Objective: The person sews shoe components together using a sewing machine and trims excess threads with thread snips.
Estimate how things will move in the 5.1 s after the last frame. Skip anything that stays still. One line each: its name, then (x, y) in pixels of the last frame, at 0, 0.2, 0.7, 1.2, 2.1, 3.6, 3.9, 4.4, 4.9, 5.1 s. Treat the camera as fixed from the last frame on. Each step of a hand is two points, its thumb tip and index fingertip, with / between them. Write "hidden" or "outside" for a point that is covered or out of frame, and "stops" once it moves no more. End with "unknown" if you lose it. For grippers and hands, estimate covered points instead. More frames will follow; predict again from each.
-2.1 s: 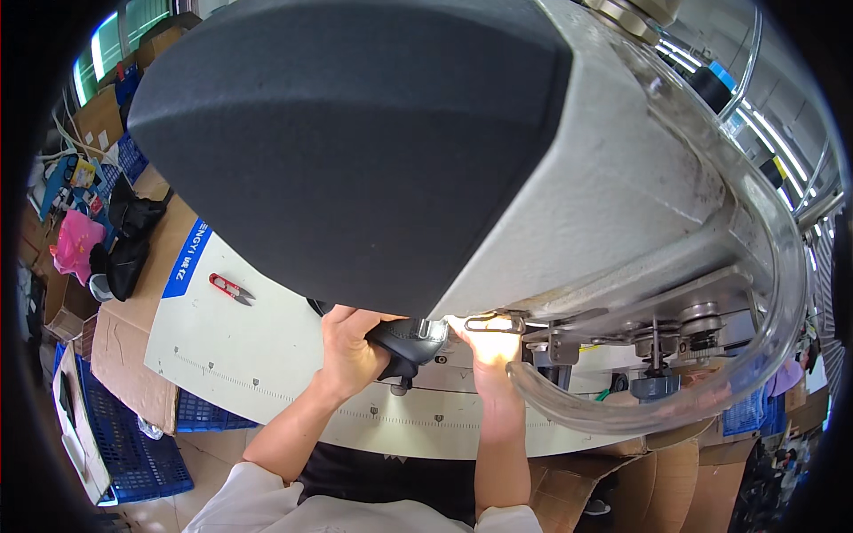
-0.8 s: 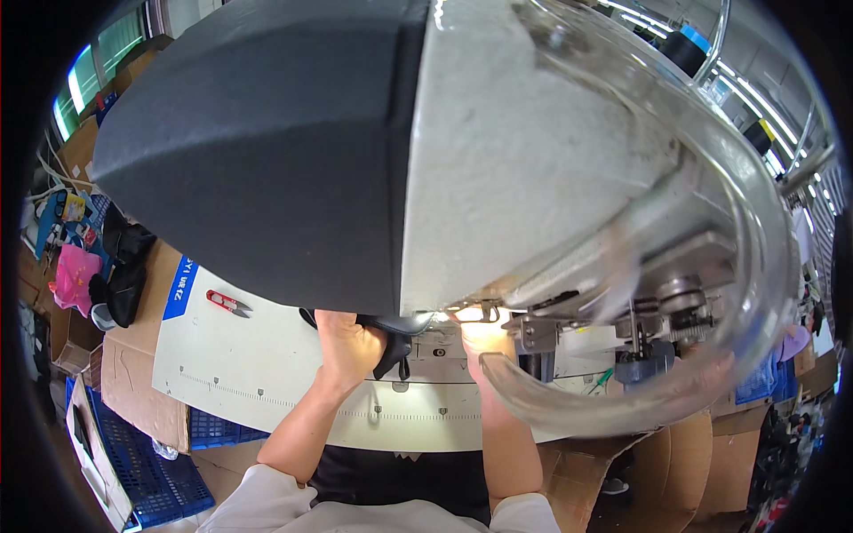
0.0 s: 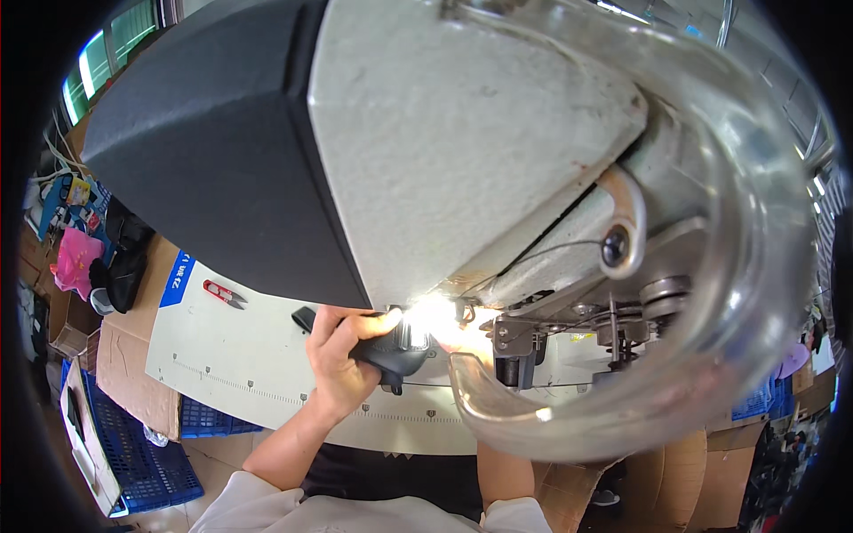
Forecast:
black leather shoe upper: (389, 352) (389, 341) (389, 339) (386, 336) (387, 321) (380, 400) (381, 394) (384, 395) (383, 388) (381, 383)
left hand: (384, 335)/(391, 318) (380, 323)/(381, 308) (376, 328)/(386, 310) (368, 315)/(381, 303) (365, 315)/(384, 282) unknown
right hand: (454, 347)/(454, 342) (452, 350)/(453, 345) (446, 334)/(447, 328) (442, 300)/(443, 293) unknown

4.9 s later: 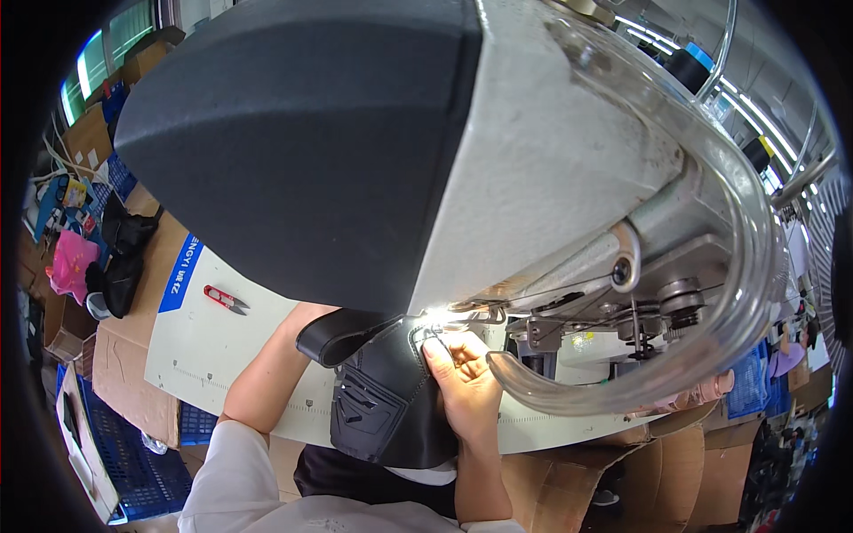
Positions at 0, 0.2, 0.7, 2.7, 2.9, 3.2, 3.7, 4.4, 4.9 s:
black leather shoe upper: (391, 393) (388, 389) (391, 375) (409, 410) (411, 409) (408, 419) (404, 418) (411, 429) (510, 492)
red thread snips: (225, 298) (225, 298) (225, 298) (317, 461) (286, 449) (260, 412) (307, 357) (364, 422) (261, 332)
left hand: (402, 252)/(409, 249) (397, 259)/(404, 255) (393, 276)/(401, 270) (309, 458)/(307, 448) (296, 453)/(293, 444) (271, 408)/(265, 393) (307, 354)/(311, 347) (358, 429)/(363, 412) (257, 342)/(265, 325)
right hand: (428, 352)/(430, 343) (433, 347)/(433, 342) (439, 339)/(437, 337) (379, 456)/(379, 462) (382, 458)/(385, 466) (396, 479)/(397, 484) (398, 484)/(394, 486) (463, 443)/(501, 420) (573, 496)/(591, 481)

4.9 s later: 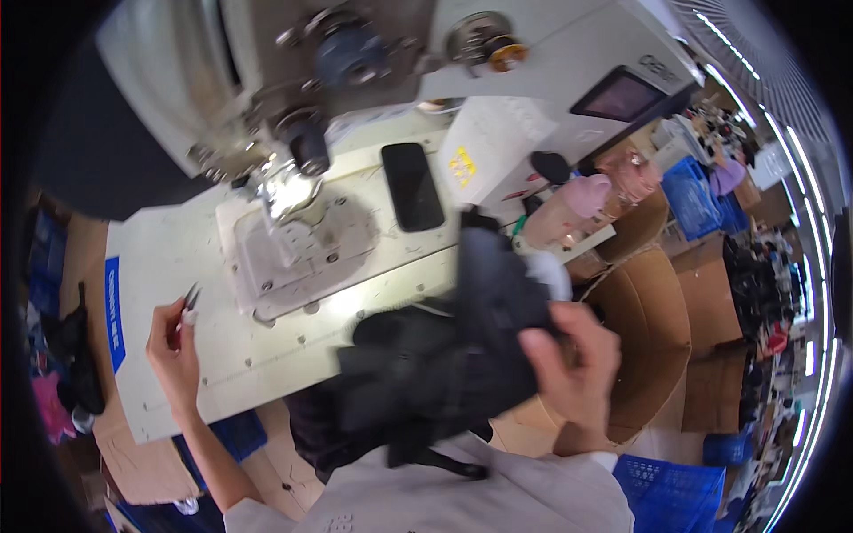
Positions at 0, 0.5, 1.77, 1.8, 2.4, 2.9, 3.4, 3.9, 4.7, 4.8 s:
black leather shoe upper: (83, 384) (83, 384) (107, 387) (104, 395) (194, 410) (190, 407) (208, 338) (240, 281) (254, 287) (255, 292)
red thread snips: (185, 309) (170, 279) (161, 295) stops
left hand: (190, 322)/(189, 303) (196, 323)/(170, 286) (97, 416)/(96, 423) (92, 414)/(91, 421) (332, 421)/(313, 381) (157, 525)/(128, 481) (209, 253)/(225, 241) (251, 202)/(252, 197) (257, 214)/(260, 209) (256, 214)/(260, 208)
right hand: (533, 335)/(546, 311) (749, 227)/(762, 216) (205, 415)/(171, 385) (205, 410)/(172, 380) (229, 383)/(234, 364) (223, 452)/(213, 425) (303, 321)/(304, 305) (318, 249)/(313, 241) (319, 257)/(315, 246) (320, 259)/(313, 239)

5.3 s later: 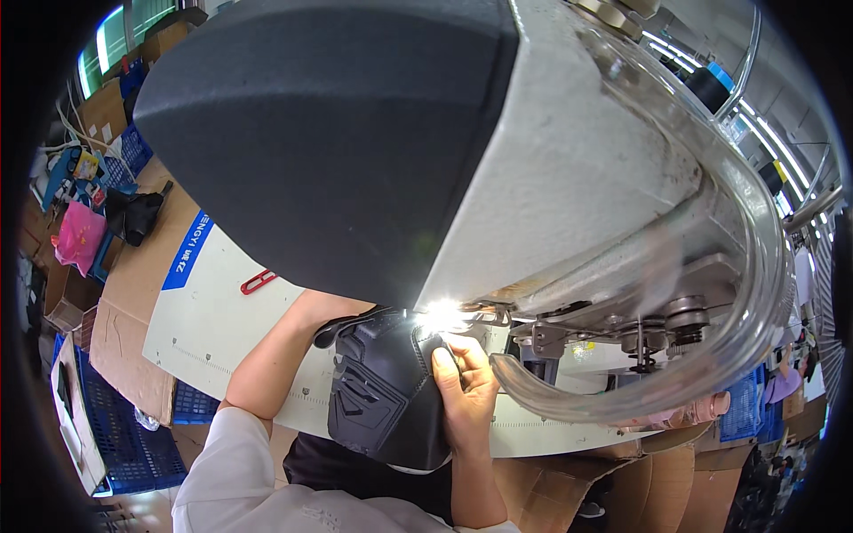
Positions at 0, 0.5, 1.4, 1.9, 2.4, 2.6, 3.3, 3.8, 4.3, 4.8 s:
black leather shoe upper: (386, 390) (385, 381) (404, 382) (386, 373) (369, 359) (373, 364) (365, 359) (362, 358) (404, 371) (397, 365)
left hand: (389, 276)/(396, 271) (384, 259)/(391, 254) (318, 275)/(324, 258) (257, 361)/(253, 321) (377, 395)/(332, 310) (363, 372)/(343, 302) (349, 344)/(348, 288) (337, 335)/(344, 272) (411, 406)/(385, 373) (397, 387)/(379, 357)
right hand: (437, 358)/(437, 345) (433, 345)/(437, 337) (454, 344)/(458, 345) (447, 338)/(446, 348) (432, 332)/(425, 354) (429, 349)/(433, 346) (417, 355)/(443, 337) (415, 350)/(441, 334) (459, 353)/(467, 330) (460, 348)/(469, 330)

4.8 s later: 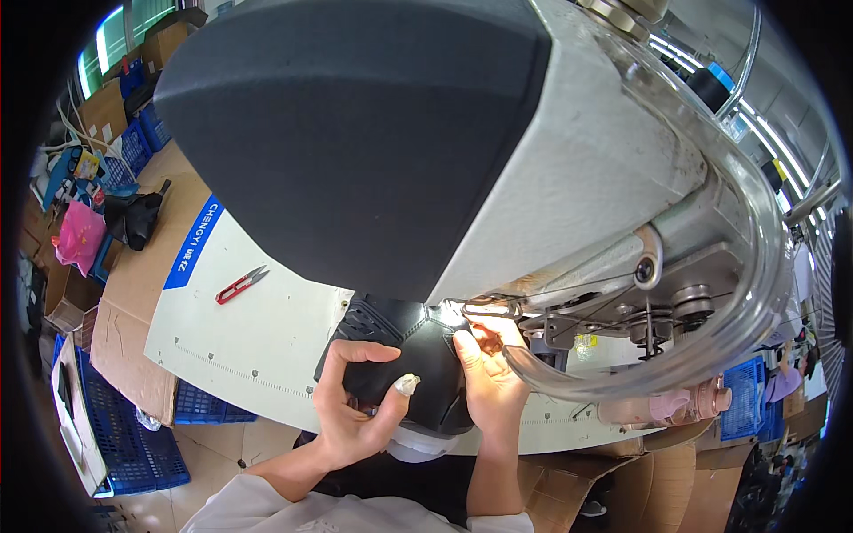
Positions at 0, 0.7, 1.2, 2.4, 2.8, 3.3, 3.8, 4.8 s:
black leather shoe upper: (403, 362) (376, 360) (356, 347) (356, 333) (388, 361) (388, 363) (394, 381) (394, 376)
left hand: (403, 384)/(385, 354) (366, 326)/(368, 286) unknown
right hand: (465, 345)/(473, 328) (438, 334)/(459, 317) (412, 343)/(451, 315) (397, 345)/(451, 316) (436, 357)/(455, 330) (443, 356)/(452, 347) (426, 364)/(432, 359) (431, 348)/(432, 340)

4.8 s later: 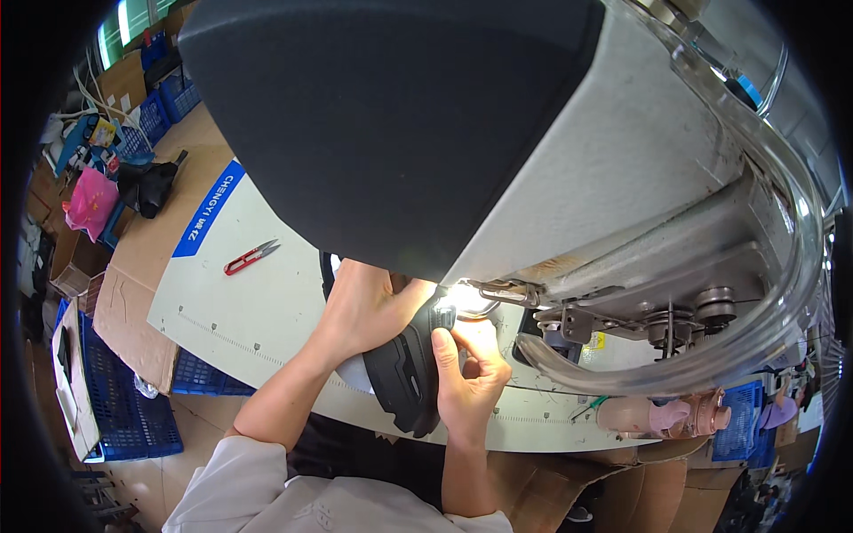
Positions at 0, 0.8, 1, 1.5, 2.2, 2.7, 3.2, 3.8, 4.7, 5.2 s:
black leather shoe upper: (400, 360) (415, 372) (415, 374) (414, 364) (411, 354) (410, 350) (419, 355) (313, 296) (411, 346) (371, 329)
left hand: (419, 272)/(420, 262) (429, 322)/(423, 287) (420, 322)/(417, 278) (423, 304)/(413, 291) (404, 303)/(393, 294) (412, 296)/(414, 287) (388, 361)/(429, 329) (226, 304)/(243, 237) (409, 267)/(417, 250) (335, 211)/(340, 197)
right hand: (440, 335)/(442, 326) (452, 373)/(421, 409) (455, 371)/(420, 406) (455, 358)/(417, 403) (459, 341)/(416, 377) (460, 332)/(418, 369) (478, 327)/(419, 358) (326, 346)/(350, 339) (457, 333)/(463, 332) (423, 328)/(427, 334)

